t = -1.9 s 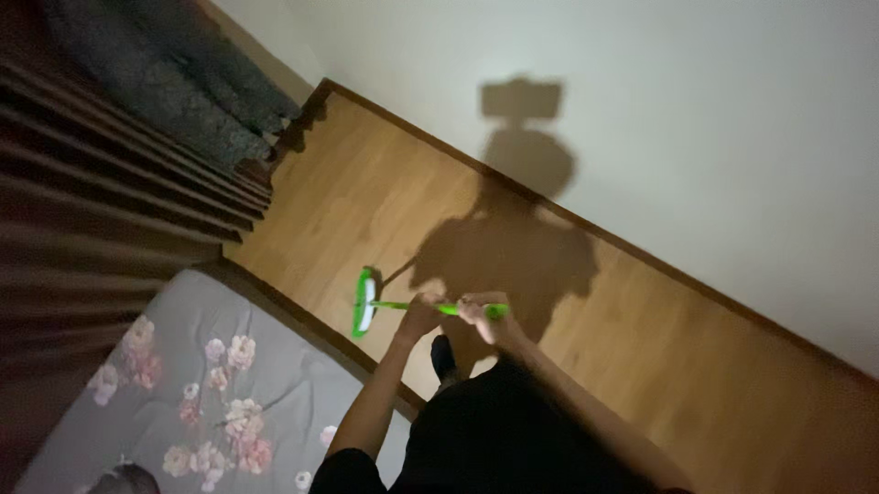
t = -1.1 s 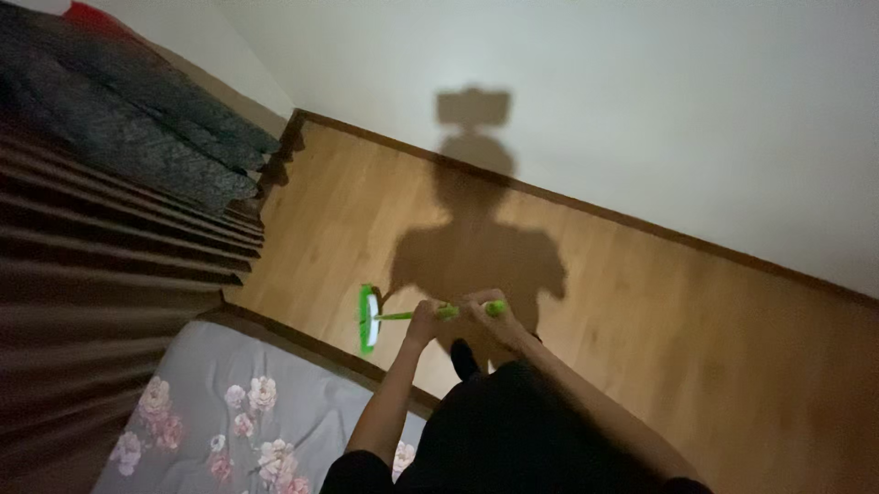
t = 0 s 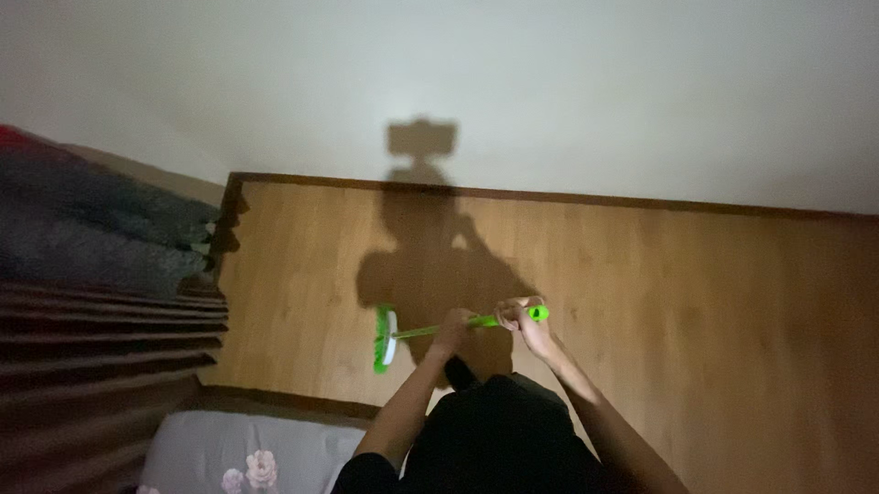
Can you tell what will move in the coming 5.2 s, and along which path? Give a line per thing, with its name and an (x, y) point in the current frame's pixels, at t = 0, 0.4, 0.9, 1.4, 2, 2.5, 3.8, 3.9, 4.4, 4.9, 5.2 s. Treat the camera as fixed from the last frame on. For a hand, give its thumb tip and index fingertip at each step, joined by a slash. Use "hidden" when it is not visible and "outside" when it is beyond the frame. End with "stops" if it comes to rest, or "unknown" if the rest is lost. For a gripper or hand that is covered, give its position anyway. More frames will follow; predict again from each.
green and white broom: (423, 331) (449, 304) (472, 302) (481, 310) (487, 305) (453, 301) (459, 291) (459, 298) (453, 285) (441, 276) (439, 271)
left hand: (478, 323)/(469, 327) (485, 311)/(484, 316) (519, 306)/(507, 309) (535, 322)/(529, 315) (530, 311)/(526, 312) (498, 303)/(495, 306) (468, 285)/(465, 296) (469, 297)/(464, 293) (463, 284)/(453, 296) (455, 283)/(448, 291) (458, 284)/(448, 290)
right hand: (509, 306)/(512, 326) (510, 314)/(507, 328) (553, 296)/(555, 315) (561, 309)/(559, 327) (552, 305)/(551, 328) (526, 298)/(523, 313) (465, 263)/(477, 269) (455, 275)/(476, 282) (450, 267)/(455, 284) (428, 263)/(444, 272) (423, 250)/(436, 259)

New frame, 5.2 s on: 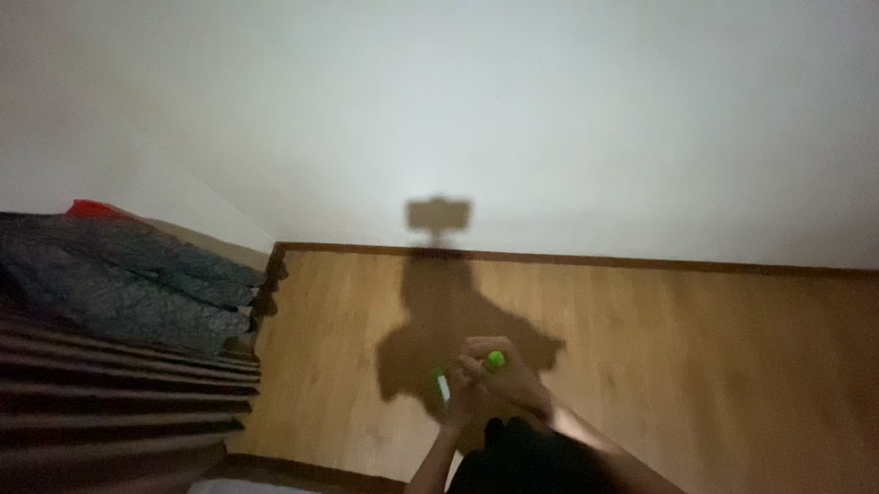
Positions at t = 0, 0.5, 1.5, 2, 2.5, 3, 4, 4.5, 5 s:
green and white broom: (475, 372) (481, 372) (455, 399) (467, 372) (473, 374) (476, 380) (500, 355) (500, 353) (500, 379)
left hand: (492, 378)/(481, 384) (508, 377)/(496, 372) (502, 374)/(499, 372) (509, 362)/(500, 366) (516, 366)/(509, 371) (521, 365)/(512, 369) (547, 348)/(537, 354) (541, 346)/(530, 351) (544, 352)/(536, 356)
right hand: (464, 361)/(476, 368) (476, 358)/(487, 376) (503, 343)/(504, 360) (516, 337)/(521, 360) (521, 348)/(530, 368) (524, 352)/(536, 363) (561, 334)/(566, 354) (556, 325)/(555, 348) (555, 309)/(562, 333)

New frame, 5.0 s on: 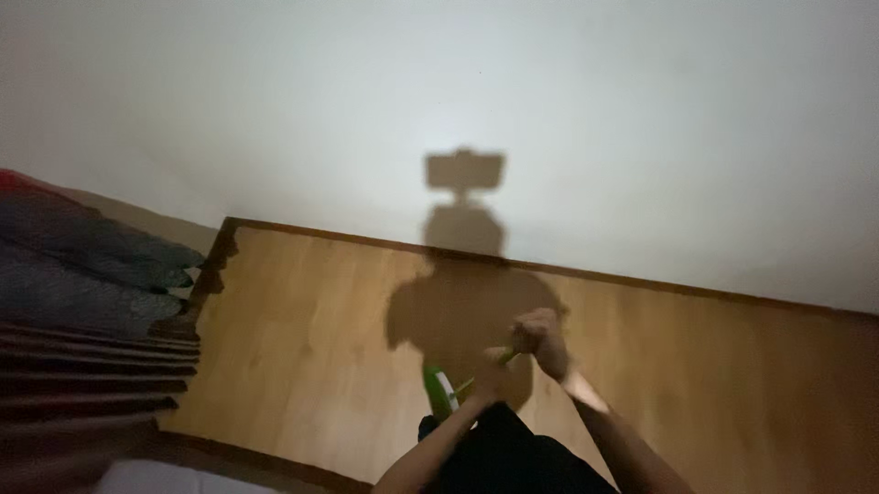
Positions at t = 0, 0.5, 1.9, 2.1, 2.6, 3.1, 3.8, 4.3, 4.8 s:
green and white broom: (466, 386) (461, 361) (432, 383) (425, 411) (423, 404) (413, 431) (413, 441) (410, 439) (416, 434)
left hand: (514, 361)/(506, 365) (507, 348)/(502, 351) (473, 365)/(464, 370) (471, 379)/(460, 382) (468, 387)/(457, 392) (470, 401)/(459, 410) (467, 410)/(454, 418) (462, 413)/(456, 415) (472, 418)/(459, 418)
right hand: (528, 323)/(532, 347) (514, 317)/(528, 332) (467, 354)/(474, 373) (475, 352)/(488, 367) (456, 380)/(469, 379) (458, 387)/(469, 402) (460, 397)/(470, 414) (451, 383)/(454, 396) (465, 410)/(473, 415)

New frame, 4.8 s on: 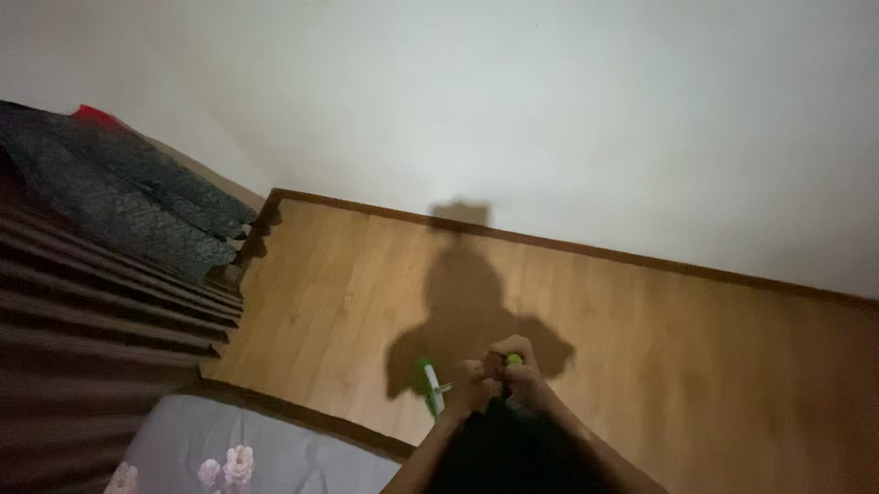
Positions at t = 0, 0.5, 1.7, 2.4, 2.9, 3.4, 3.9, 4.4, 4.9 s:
green and white broom: (446, 388) (456, 389) (448, 404) (457, 400) (479, 390) (486, 383) (477, 380) (499, 374) (519, 358)
left hand: (499, 382)/(486, 381) (503, 374)/(491, 382) (498, 383)/(490, 387) (511, 387)/(507, 386) (535, 390)/(522, 388) (539, 392)/(529, 389) (523, 383)/(519, 381) (541, 387)/(532, 384) (556, 376)/(549, 372)
right hand: (501, 366)/(506, 372) (496, 361)/(507, 382) (497, 374)/(499, 370) (509, 380)/(511, 374) (533, 378)/(540, 371) (528, 389)/(538, 383) (548, 369)/(554, 381) (564, 371)/(577, 390) (567, 364)/(580, 388)

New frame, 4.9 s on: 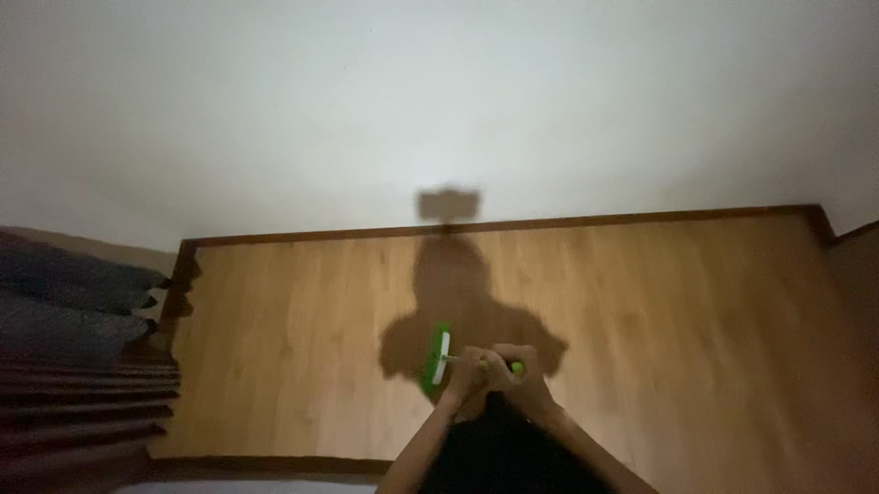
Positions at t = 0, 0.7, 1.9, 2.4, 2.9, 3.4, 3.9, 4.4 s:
green and white broom: (453, 360) (463, 346) (449, 336) (457, 350) (454, 353) (420, 316) (417, 326) (413, 338)
left hand: (499, 365)/(492, 362) (509, 357)/(497, 356) (493, 346)/(480, 349) (507, 359)/(504, 354) (504, 354)/(493, 355) (465, 333)/(457, 332) (465, 342)/(460, 335) (463, 360)/(455, 349)
right hand: (487, 354)/(504, 373) (491, 355)/(508, 371) (486, 348)/(499, 366) (490, 345)/(503, 358) (479, 331)/(489, 349) (449, 327)/(456, 342) (461, 321)/(458, 336) (449, 338)/(448, 348)

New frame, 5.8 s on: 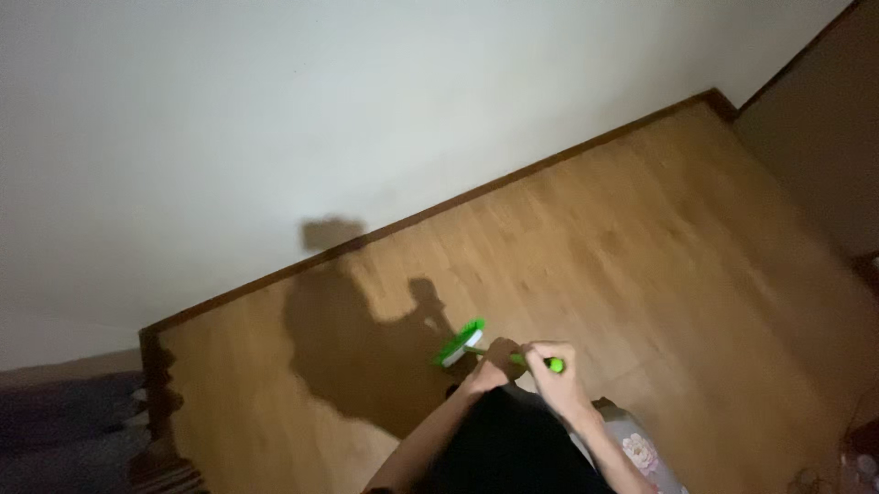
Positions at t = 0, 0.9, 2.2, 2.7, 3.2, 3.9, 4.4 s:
green and white broom: (478, 351) (503, 311) (548, 322) (568, 322) (572, 327) (554, 320) (559, 309)
left hand: (529, 362)/(519, 361) (542, 308)/(534, 319) (551, 308)/(548, 302) (582, 290)/(565, 302) (577, 284)/(558, 299) (554, 283)/(543, 301) (567, 291)/(565, 291)
right hand: (529, 352)/(528, 361) (568, 347)/(591, 309) (521, 321)/(522, 321) (543, 313)/(545, 321) (547, 321)/(544, 327) (527, 314)/(531, 324) (536, 302)/(533, 299)

